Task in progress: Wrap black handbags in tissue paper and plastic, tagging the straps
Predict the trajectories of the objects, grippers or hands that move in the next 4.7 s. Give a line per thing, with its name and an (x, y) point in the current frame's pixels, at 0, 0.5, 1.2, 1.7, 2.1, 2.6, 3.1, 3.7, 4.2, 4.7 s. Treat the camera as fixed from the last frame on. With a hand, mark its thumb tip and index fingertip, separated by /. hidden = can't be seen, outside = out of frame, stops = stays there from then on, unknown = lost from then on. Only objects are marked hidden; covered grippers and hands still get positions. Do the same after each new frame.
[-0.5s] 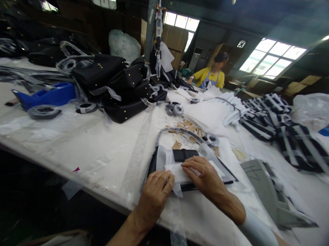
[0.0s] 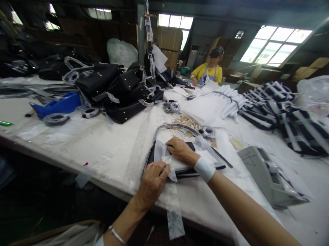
white tissue strip: (171, 168) (171, 169) (171, 173) (170, 172) (168, 166) (166, 168) (168, 169) (167, 165) (167, 163) (169, 196)
left hand: (165, 172)/(171, 166) (166, 173)/(172, 168) (167, 173)/(174, 167) (164, 172)/(173, 166) (167, 173)/(169, 165) (164, 170)/(168, 167) (159, 172)/(169, 171) (166, 178)/(168, 171) (164, 175)/(171, 175) (163, 177)/(170, 178)
right hand: (168, 147)/(166, 149) (171, 160)/(170, 161) (178, 210)/(166, 212) outside/(167, 237) (172, 175)/(167, 176) (171, 187)/(166, 191) (173, 176)/(175, 180) (169, 172)/(170, 173) (169, 174)/(169, 174) (175, 219)/(166, 215)

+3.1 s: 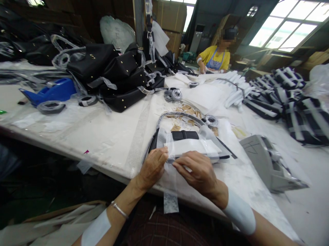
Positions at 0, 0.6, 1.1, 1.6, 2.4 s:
white tissue strip: (170, 157) (169, 153) (169, 151) (170, 182) (168, 156)
left hand: (160, 160)/(171, 159) (167, 165)/(170, 158) (166, 163)/(172, 162) (164, 164)/(171, 166) (170, 168)/(169, 162)
right hand: (175, 164)/(176, 167) (170, 159)/(171, 161) (170, 161)/(170, 161) (176, 202)/(167, 198) (173, 156)/(173, 160)

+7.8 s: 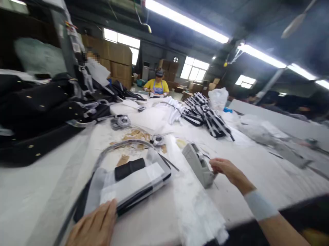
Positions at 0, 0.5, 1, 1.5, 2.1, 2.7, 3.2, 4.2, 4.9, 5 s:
black handbag wrapped in tissue: (131, 182) (131, 184) (131, 185) (129, 188) (130, 185) (129, 188) (130, 184) (131, 203) (131, 207) (132, 206)
white tissue strip: (109, 191) (108, 192) (109, 195) (106, 200) (108, 195) (107, 195) (109, 194) (100, 215) (102, 216) (104, 216)
piece of clear tape: hidden (216, 178) (167, 186) (101, 196) (105, 179) (113, 180) (108, 184) (106, 197) stops
left hand: (105, 222)/(117, 202) (106, 222)/(117, 203) (106, 224)/(116, 204) (103, 225)/(115, 204) (101, 224)/(114, 204) (106, 220)/(116, 204) (111, 217)/(116, 205) (97, 196)/(107, 189) (106, 183)/(107, 187) (105, 185)/(107, 187)
right hand: (208, 159)/(209, 162) (218, 179)/(224, 187) unknown

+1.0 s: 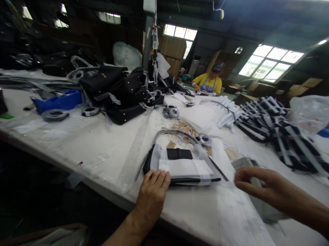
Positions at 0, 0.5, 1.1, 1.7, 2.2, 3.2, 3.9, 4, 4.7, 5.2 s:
black handbag wrapped in tissue: (181, 165) (174, 165) (175, 163) (176, 166) (182, 165) (186, 181) (182, 179) (182, 179) (180, 178) (179, 172)
white tissue strip: (164, 165) (159, 166) (160, 163) (161, 163) (165, 164) (161, 176) (159, 175) (159, 175) (160, 178) (161, 170)
piece of clear tape: (215, 184) (159, 163) (160, 152) (163, 155) (164, 156) (163, 165) stops
left hand: (163, 183)/(170, 174) (162, 183)/(170, 173) (162, 181)/(169, 173) (163, 181)/(170, 174) (165, 180)/(170, 174) (159, 161)/(163, 160) (162, 155)/(161, 158) (160, 156)/(161, 158) (158, 143)/(155, 147) (156, 146)/(156, 146)

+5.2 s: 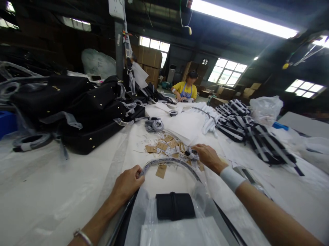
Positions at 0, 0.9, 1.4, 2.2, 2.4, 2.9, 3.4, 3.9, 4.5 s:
black handbag wrapped in tissue: (176, 224) outside (163, 243) (147, 220) outside stops
white tissue strip: (150, 222) outside (137, 245) (126, 226) outside stops
piece of clear tape: (151, 210) (147, 220) (145, 220) (135, 219) (131, 228) stops
coiled strap in plastic: (193, 154) (176, 172) (168, 179) (144, 187) stops
paper hang tag with string: hidden hidden hidden (148, 148) (145, 150) (137, 173) (136, 184) (140, 178) (139, 175)
left hand: (140, 177)/(141, 177) (144, 175)/(145, 170) (143, 178)/(145, 172) (142, 164)/(144, 167) (141, 162)/(141, 155) (140, 167)/(142, 170) (137, 166)/(138, 166) (144, 178)/(148, 175) (143, 170)/(148, 165)
right hand: (198, 151)/(190, 150) (183, 159)/(180, 144) (178, 164)/(180, 166) (148, 148)/(148, 150) (144, 143)/(146, 147) (142, 152)/(146, 154) (132, 170)/(141, 173) (137, 153)/(140, 163) (138, 156)/(143, 168)

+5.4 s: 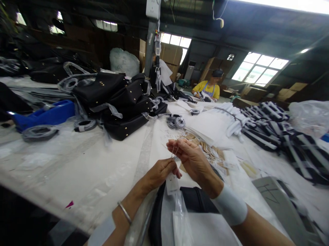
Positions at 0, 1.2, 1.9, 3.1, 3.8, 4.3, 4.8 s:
coiled strap in plastic: (198, 169) (198, 169) (198, 169) (198, 169) (198, 169) (198, 169) (210, 172)
paper hang tag with string: (172, 182) (173, 173) (177, 176) (166, 169) (161, 163) (158, 168) (147, 183)
left hand: (176, 160)/(175, 174) (167, 165)/(169, 166) (164, 163)/(165, 166) (169, 162)/(170, 162) (161, 158)/(157, 161) (165, 169)/(161, 170) (167, 160)/(162, 169)
right hand: (178, 141)/(175, 145) (170, 169)/(172, 171) (178, 181)/(172, 175) (162, 162)/(166, 162) (165, 169)/(162, 162) (163, 175)/(160, 167) (198, 164)/(196, 163)

